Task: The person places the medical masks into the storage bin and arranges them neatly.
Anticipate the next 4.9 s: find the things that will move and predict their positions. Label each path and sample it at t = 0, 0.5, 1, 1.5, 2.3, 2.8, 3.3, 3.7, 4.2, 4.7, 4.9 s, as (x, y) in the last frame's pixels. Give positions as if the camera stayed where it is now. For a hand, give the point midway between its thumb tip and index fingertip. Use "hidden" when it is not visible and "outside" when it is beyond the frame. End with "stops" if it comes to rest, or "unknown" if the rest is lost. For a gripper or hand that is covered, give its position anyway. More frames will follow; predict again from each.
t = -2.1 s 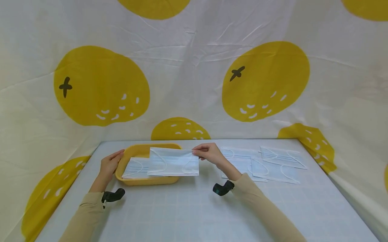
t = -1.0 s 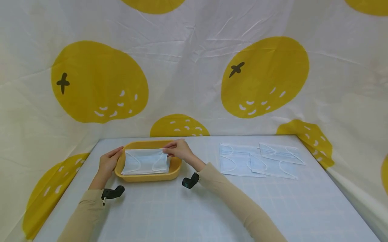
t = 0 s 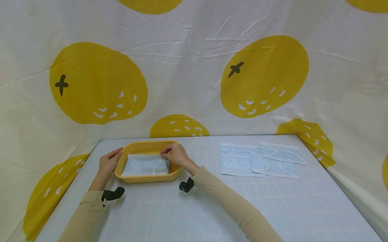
right hand: (158, 156) (159, 155) (161, 153) (171, 150) (208, 147) (237, 148) (265, 150) (282, 151) (295, 150) stops

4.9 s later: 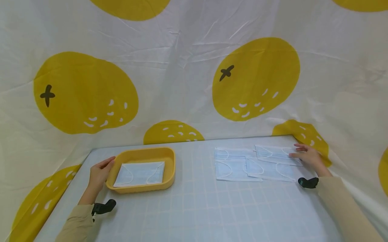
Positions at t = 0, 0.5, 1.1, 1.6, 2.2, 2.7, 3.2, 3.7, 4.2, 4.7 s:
light blue medical mask: (277, 155) (277, 155) (277, 155) (278, 156) (277, 157) (278, 155) (279, 149) (279, 147) (272, 147) (255, 148)
right hand: (293, 150) (295, 150) (293, 153) (295, 154) (297, 152) (301, 148) (304, 144) (305, 141) (297, 142) (279, 141)

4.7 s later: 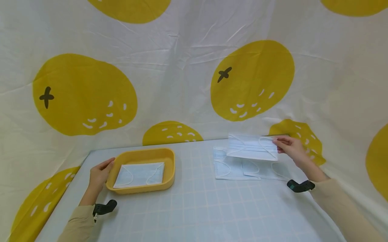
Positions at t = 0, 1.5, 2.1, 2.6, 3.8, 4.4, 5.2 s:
light blue medical mask: (253, 147) (204, 154) (185, 157) (170, 159) (145, 165) (141, 168) (139, 172)
right hand: (275, 140) (224, 143) (204, 145) (190, 148) (164, 153) (157, 156) (152, 162)

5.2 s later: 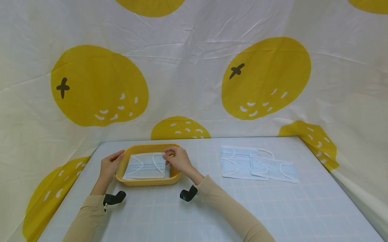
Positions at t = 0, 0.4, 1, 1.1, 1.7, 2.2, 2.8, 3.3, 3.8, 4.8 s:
right hand: (161, 156) (162, 158) (165, 156) (165, 156) (171, 154) (188, 151) (210, 152) (228, 152) (245, 152) (277, 151)

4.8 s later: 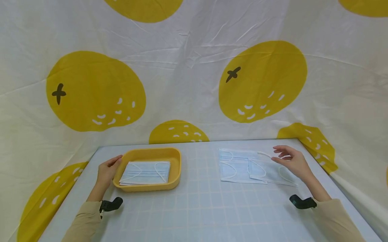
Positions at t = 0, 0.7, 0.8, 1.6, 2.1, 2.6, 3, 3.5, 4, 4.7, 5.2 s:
light blue medical mask: (272, 172) (272, 172) (272, 172) (272, 172) (272, 172) (273, 172) (273, 172) (272, 172) (271, 170) (262, 168) (251, 166)
right hand: (275, 153) (289, 155) (290, 156) (291, 165) (289, 167) (290, 169) (291, 168) (293, 167) (293, 165) (285, 161) (274, 159)

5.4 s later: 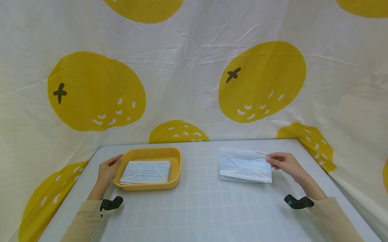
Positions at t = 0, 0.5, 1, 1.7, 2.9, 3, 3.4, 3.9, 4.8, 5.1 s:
light blue medical mask: (245, 167) (231, 170) (217, 169) (200, 165) (169, 164) (167, 165) (159, 163) (147, 167) (146, 171) (146, 171)
right hand: (267, 159) (251, 161) (236, 161) (220, 157) (189, 155) (186, 155) (176, 154) (162, 158) (159, 163) (160, 164)

